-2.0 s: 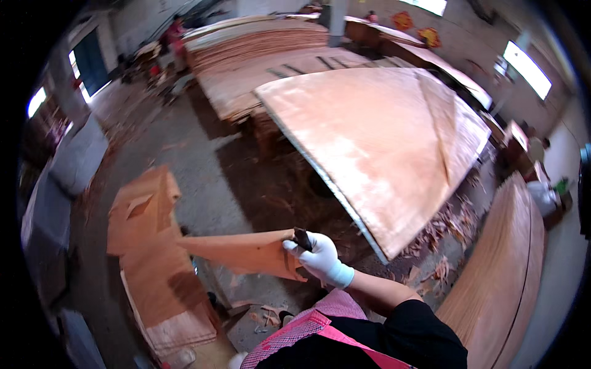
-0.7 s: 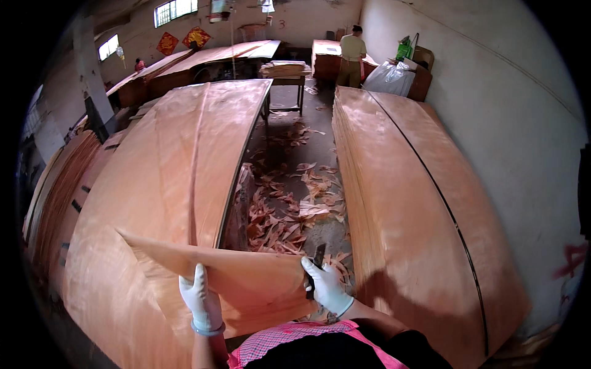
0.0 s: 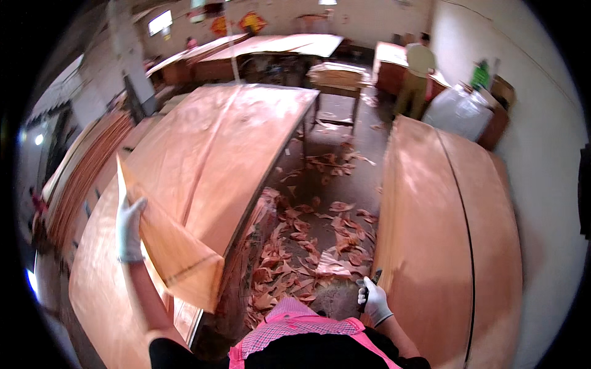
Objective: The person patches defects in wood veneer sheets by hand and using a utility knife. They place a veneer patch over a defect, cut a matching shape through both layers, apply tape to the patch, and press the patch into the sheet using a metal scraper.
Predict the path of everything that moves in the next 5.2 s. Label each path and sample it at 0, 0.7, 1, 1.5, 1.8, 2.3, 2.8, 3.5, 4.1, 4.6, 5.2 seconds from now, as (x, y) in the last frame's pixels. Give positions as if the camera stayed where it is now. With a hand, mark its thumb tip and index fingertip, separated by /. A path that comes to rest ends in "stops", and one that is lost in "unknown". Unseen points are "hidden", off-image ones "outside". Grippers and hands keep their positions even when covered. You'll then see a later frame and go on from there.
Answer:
black utility knife: (370, 289) (356, 188) (346, 152) (298, 114) (266, 120) (263, 123) (247, 117) (253, 137) (243, 130) (265, 125) (256, 127)
small folded veneer offcut: (175, 249) (203, 121) (236, 118) (251, 137) stops
left hand: (145, 197)/(142, 184) (211, 134)/(211, 131) (249, 138)/(251, 133) (260, 148)/(253, 145) (257, 137)/(246, 137) (254, 142)/(244, 143) (250, 137)/(242, 140) (243, 140)/(235, 143) (247, 138)/(234, 145) (247, 138)/(233, 145) (238, 139)/(230, 143)
right hand: (368, 277)/(361, 282) (352, 182)/(351, 186) (342, 150)/(342, 154) (296, 117)/(294, 122) (265, 123)/(263, 122) (263, 124)/(263, 125) (249, 119)/(248, 118) (263, 131)/(251, 137) (244, 127)/(241, 135) (274, 121)/(262, 124) (256, 126)/(249, 132)

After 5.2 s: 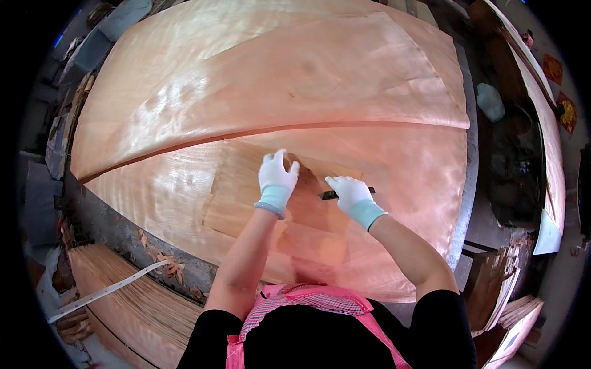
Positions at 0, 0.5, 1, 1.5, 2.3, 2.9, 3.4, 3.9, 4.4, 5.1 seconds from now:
black utility knife: (344, 194) (345, 196) (344, 192) (136, 272) (268, 310) (330, 194) (337, 189) (338, 191) (366, 166) (366, 207)
small folded veneer offcut: (280, 200) (279, 221) (269, 246) (274, 248) stops
long white perforated tape strip: (108, 290) (108, 290) (108, 290) (108, 290) (66, 262) (115, 290) stops
short white tape piece: hidden hidden hidden hidden hidden (286, 194) (307, 174) stops
left hand: (297, 167)/(285, 151) (254, 210)/(252, 207) (249, 275)/(255, 267) (227, 283)/(226, 275) (207, 248)/(199, 226) (284, 209)/(286, 212) (303, 178)/(303, 183) (295, 198)/(289, 206) (326, 191)/(325, 195) (335, 198)/(326, 207)
right hand: (342, 194)/(330, 180) (345, 197)/(332, 188) (341, 191)/(329, 181) (129, 285)/(117, 252) (252, 293)/(247, 291) (334, 196)/(324, 182) (329, 190)/(317, 177) (321, 202)/(302, 186) (365, 173)/(355, 160) (359, 208)/(346, 184)

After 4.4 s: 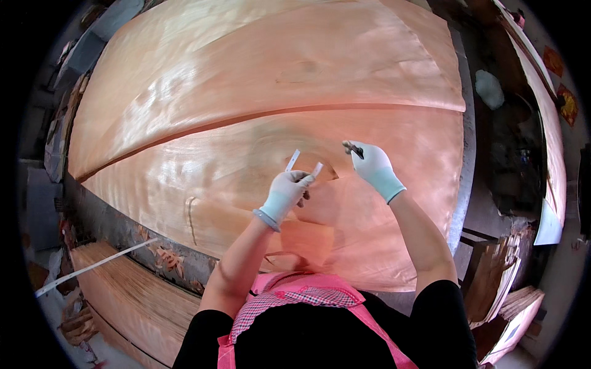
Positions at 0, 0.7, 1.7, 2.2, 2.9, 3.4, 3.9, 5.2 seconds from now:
black utility knife: (355, 149) (357, 193) (345, 185) (331, 196) (354, 191) (344, 275) (345, 267) (352, 20)
small folded veneer offcut: (263, 235) (263, 235) (263, 235) (263, 235) (255, 245) (248, 303) (250, 308) (278, 239)
short white tape piece: (316, 171) (328, 175) (329, 173) (330, 172) (330, 172) (330, 172) (330, 172) hidden
large veneer sheet: (286, 184) (286, 184) (286, 184) (286, 184) (286, 184) (286, 184) (279, 188) (257, 55)
left hand: (313, 176)/(313, 181) (324, 183)/(315, 193) (318, 166)/(308, 171) (303, 178)/(290, 187) (217, 234)/(216, 226) (190, 299)/(192, 291) (198, 304)/(200, 298) (250, 116)/(236, 97)
right hand: (353, 157)/(344, 143) (350, 193)/(335, 169) (332, 178)/(325, 158) (322, 193)/(310, 173) (355, 193)/(348, 173) (345, 279)/(341, 260) (342, 271)/(343, 263) (362, 22)/outside

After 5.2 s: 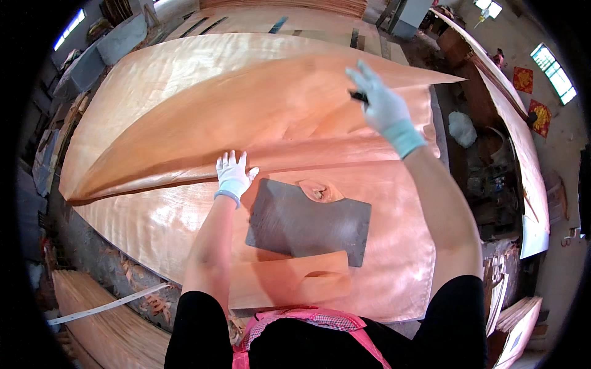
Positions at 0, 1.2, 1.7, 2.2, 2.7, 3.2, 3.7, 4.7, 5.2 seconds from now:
black utility knife: (359, 96) (378, 241) (393, 264) (400, 315) (403, 320) (403, 325) (401, 313) (378, 322) (365, 326)
small folded veneer offcut: (286, 281) (286, 281) (255, 249) (231, 225) (231, 225) (231, 225) (231, 225) (231, 225) (229, 163)
rectangular metal scraper plate: (307, 224) (313, 218) (342, 232) (392, 258) (391, 261) (387, 261) (332, 287) hidden hidden
large veneer sheet: (272, 115) (295, 131) stops
large veneer sheet: (268, 231) (268, 231) (268, 231) (268, 231) (288, 243) (290, 235) (303, 197) (270, 240) (284, 235)
left hand: (259, 170)/(246, 150) (213, 267)/(200, 252) (214, 243)/(212, 234) (296, 307)/(298, 292) (292, 297)/(292, 294) (291, 280)/(290, 277) (274, 211)/(287, 195) (278, 279)/(277, 257) (224, 174)/(222, 166)
right hand: (366, 97)/(354, 74) (365, 237)/(370, 242) (394, 244)/(388, 244) (419, 301)/(414, 294) (415, 311)/(411, 303) (412, 312)/(408, 304) (393, 307)/(388, 303) (367, 297)/(363, 302) (355, 328)/(353, 331)

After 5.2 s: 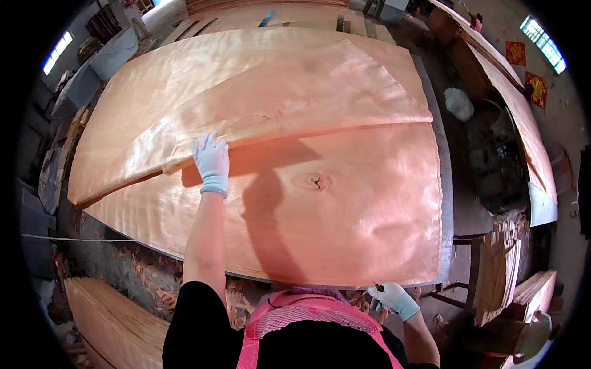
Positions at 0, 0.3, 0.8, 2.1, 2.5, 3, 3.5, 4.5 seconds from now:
black utility knife: (379, 290) (366, 275) (356, 264) (347, 199) (361, 229) (356, 197) (343, 183) (298, 190)
small folded veneer offcut: (231, 140) (268, 174) (287, 201) (288, 200) (291, 204) (287, 215) (277, 209) (282, 206)
left hand: (228, 149)/(225, 143) (283, 210)/(279, 202) (285, 212)/(281, 191) (281, 211)/(276, 184) (263, 241)/(264, 222) (268, 170)/(272, 156) (272, 167)/(266, 155) (290, 189)/(281, 173)
right hand: (369, 292)/(367, 297) (358, 276)/(357, 285) (351, 260)/(349, 269) (341, 207)/(344, 203) (350, 236)/(349, 226) (343, 204)/(353, 193) (337, 185)/(342, 191) (311, 207)/(306, 186)

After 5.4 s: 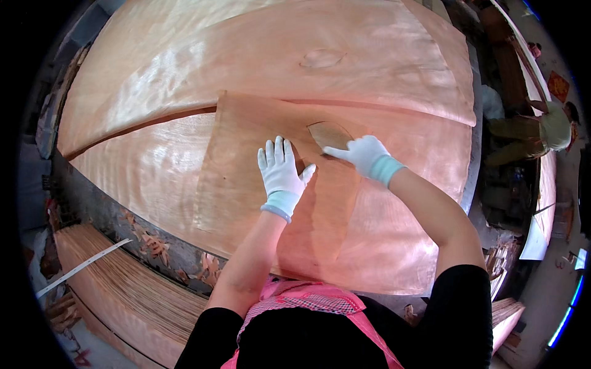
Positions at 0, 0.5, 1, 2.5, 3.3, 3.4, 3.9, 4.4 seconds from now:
black utility knife: (342, 154) (359, 202) (344, 183) (343, 171) (123, 249) (94, 254) (227, 265) (309, 246)
small folded veneer offcut: (277, 183) (277, 183) (277, 183) (244, 205) (198, 174) stops
long white perforated tape strip: (83, 266) (83, 266) (83, 266) (83, 266) (83, 266) hidden (71, 131) (47, 172)
left hand: (309, 166)/(287, 140) (311, 167)/(318, 151) (307, 159)/(312, 139) (191, 199)/(191, 180) (182, 248)/(161, 237) (180, 252)/(161, 243) (180, 277)/(169, 263) (275, 242)/(280, 239)
right hand: (349, 156)/(322, 151) (364, 222)/(366, 191) (343, 184)/(331, 168) (351, 176)/(334, 165) (117, 260)/(105, 231) (90, 271)/(91, 244) (209, 270)/(216, 268) (297, 251)/(289, 233)

